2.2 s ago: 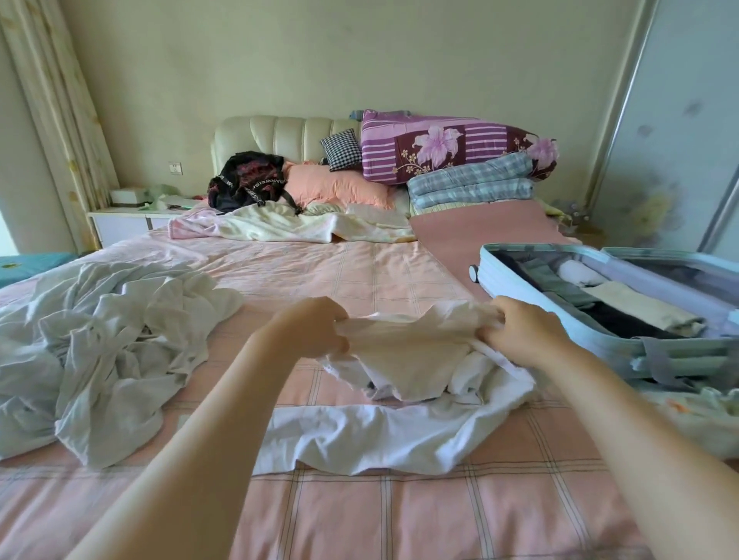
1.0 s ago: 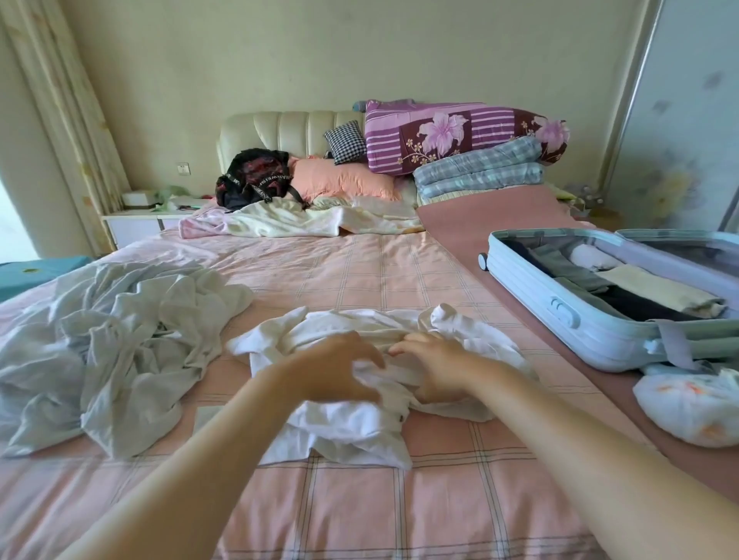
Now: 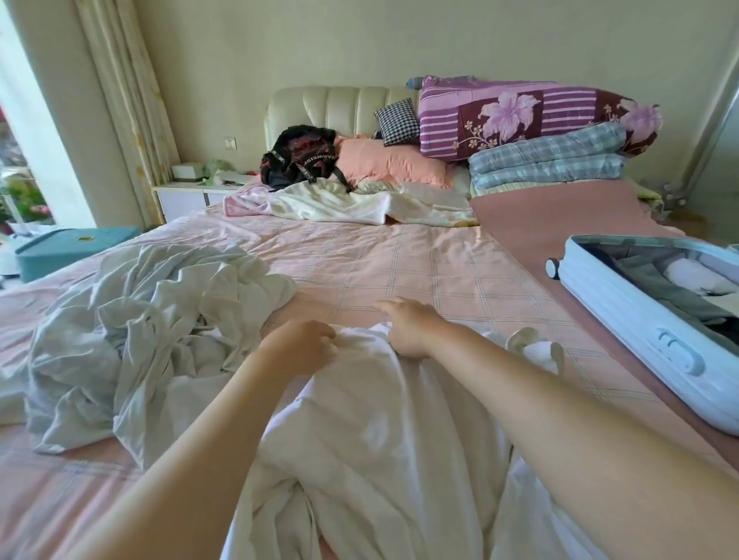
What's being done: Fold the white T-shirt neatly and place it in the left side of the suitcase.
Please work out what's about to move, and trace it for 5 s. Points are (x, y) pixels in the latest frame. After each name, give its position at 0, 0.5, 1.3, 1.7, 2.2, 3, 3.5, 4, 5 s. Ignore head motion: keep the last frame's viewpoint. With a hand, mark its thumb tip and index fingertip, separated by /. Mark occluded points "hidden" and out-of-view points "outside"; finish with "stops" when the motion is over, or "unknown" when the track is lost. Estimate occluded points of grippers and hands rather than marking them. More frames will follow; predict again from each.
white long-sleeved T-shirt: (387, 445) (391, 465) (406, 468) (439, 399) (415, 388) (410, 397) (480, 360) (443, 370) (424, 370)
left hand: (338, 346)/(334, 342) (307, 348)/(296, 348) (325, 376)/(328, 376) (358, 258)/(358, 249) (350, 337)/(356, 315) (364, 330)/(350, 302) (446, 286)/(462, 261) (389, 319)/(371, 332) (412, 314)/(410, 309)
right hand: (382, 326)/(372, 301) (410, 362)/(404, 361) (422, 372)/(423, 384) (534, 250)/(528, 252) (425, 321)/(414, 305) (452, 340)/(427, 309) (560, 291)/(553, 284) (421, 323)/(421, 302) (437, 338)/(435, 318)

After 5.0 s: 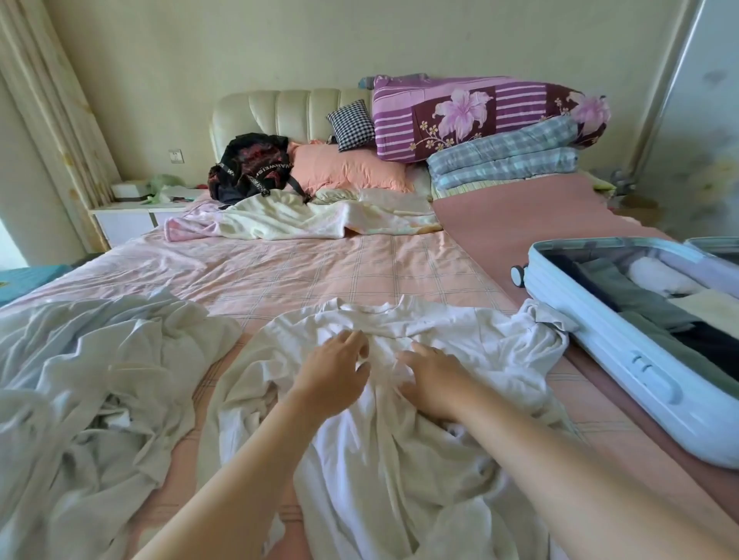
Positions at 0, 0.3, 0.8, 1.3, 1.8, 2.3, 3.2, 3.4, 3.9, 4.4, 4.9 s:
white long-sleeved T-shirt: (387, 421) (407, 432) (411, 460) (443, 505) (472, 509) outside outside outside outside outside outside
left hand: (368, 360)/(365, 354) (473, 467)/(440, 459) (413, 518)/(459, 551) outside outside outside outside outside outside outside outside
right hand: (400, 381)/(397, 354) (474, 432)/(455, 415) (536, 526)/(487, 470) (564, 520)/(527, 511) (686, 556)/(664, 487) outside outside outside outside outside outside

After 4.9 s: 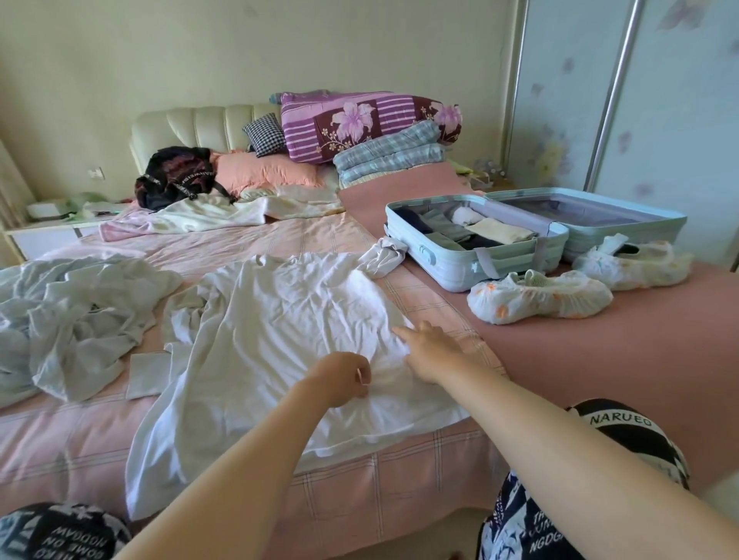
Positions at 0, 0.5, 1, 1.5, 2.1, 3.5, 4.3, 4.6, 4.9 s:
white long-sleeved T-shirt: (300, 358) (320, 350) (306, 317) (299, 303) (289, 321) stops
left hand: (367, 393)/(366, 382) (375, 351)/(374, 357) (363, 256)/(369, 245) (371, 253)/(368, 225) (235, 266)/(251, 267) (222, 272)/(227, 274) (252, 279)/(249, 282) (255, 279)/(248, 283) (213, 268)/(209, 250)
right hand: (412, 354)/(394, 332) (416, 310)/(416, 316) (386, 262)/(385, 250) (377, 243)/(377, 245) (327, 280)/(314, 276) (344, 250)/(340, 247) (306, 286)/(285, 284) (304, 291)/(288, 289) (308, 287)/(290, 275)

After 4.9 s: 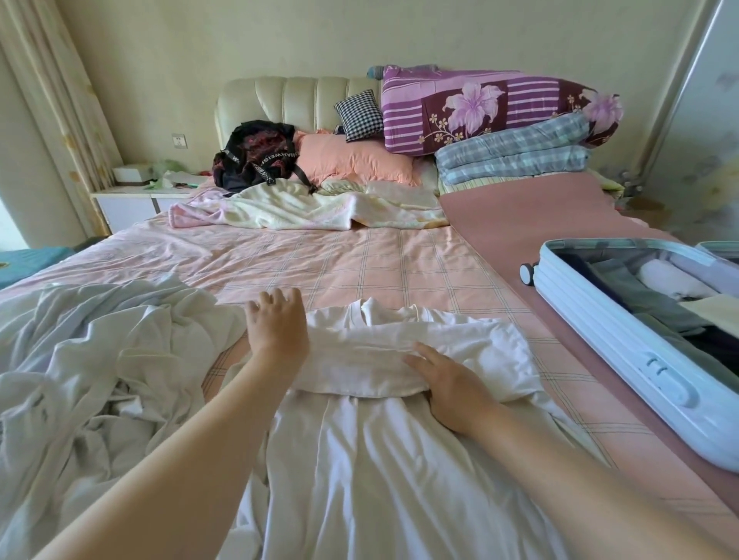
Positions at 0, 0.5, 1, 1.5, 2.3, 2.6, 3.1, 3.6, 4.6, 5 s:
white long-sleeved T-shirt: (393, 445) (420, 444) (420, 421) (421, 418) (408, 430) (405, 435) (419, 445) (415, 446) (427, 430) (414, 415)
left hand: (294, 327)/(292, 297) (369, 379)/(393, 384) (453, 333)/(465, 328) (486, 342)/(480, 318) (377, 346)/(382, 327) (225, 372)/(218, 361) (193, 425)/(211, 442) (312, 309)/(318, 299) (297, 387)/(304, 383) (285, 388)/(293, 385)
right hand: (432, 383)/(402, 353) (523, 395)/(497, 382) (528, 316)/(533, 326) (532, 309)/(519, 306) (416, 348)/(416, 324) (283, 389)/(261, 366) (269, 422)/(241, 385) (317, 306)/(309, 324) (384, 350)/(381, 331) (284, 328)/(297, 336)

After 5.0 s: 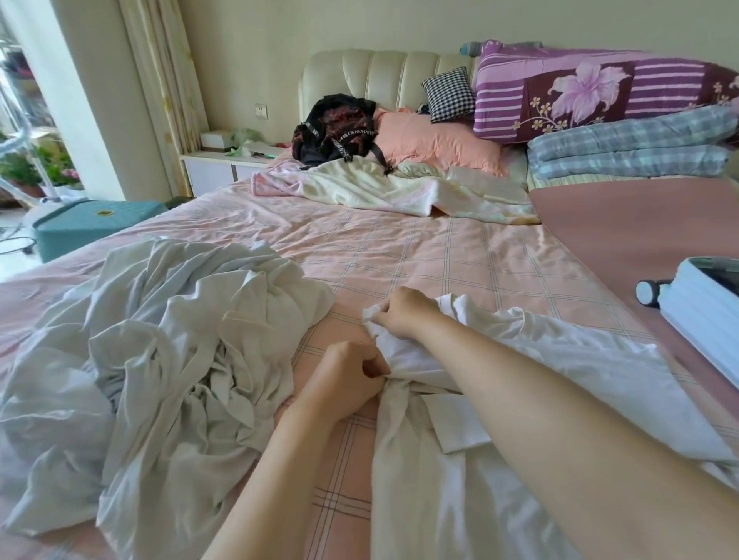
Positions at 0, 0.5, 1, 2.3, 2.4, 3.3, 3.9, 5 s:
white long-sleeved T-shirt: (520, 439) (509, 437) (521, 458) (552, 460) (555, 460) (547, 466) (527, 445) (522, 449)
left hand: (376, 380)/(388, 378) (351, 350)/(366, 353) (424, 383)/(445, 366) (459, 325)/(471, 306) (462, 303)/(465, 297) (423, 383)/(446, 399) (438, 335)/(438, 326) (427, 381)/(433, 362)
right hand: (373, 313)/(384, 324) (386, 300)/(384, 293) (478, 396)/(469, 395) (604, 351)/(614, 336) (628, 378)/(622, 348) (635, 420)/(651, 430) (633, 355)/(622, 346) (556, 397)/(528, 371)

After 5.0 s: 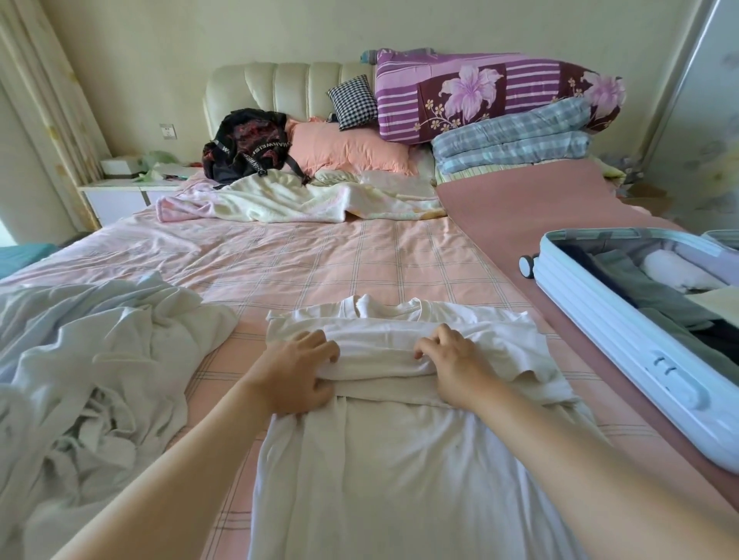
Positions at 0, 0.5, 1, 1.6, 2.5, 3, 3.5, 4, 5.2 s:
white long-sleeved T-shirt: (416, 427) (421, 445) (440, 536) outside outside outside outside (433, 504) (423, 403)
left hand: (324, 384)/(329, 364) (281, 392)/(295, 375) (253, 545)/outside outside outside outside outside (430, 425)/(428, 390) (359, 325)/(357, 324)
right hand: (443, 374)/(419, 355) (418, 388)/(411, 368) (281, 516)/(275, 462) outside outside outside outside (663, 424)/(638, 430) (548, 311)/(530, 308)

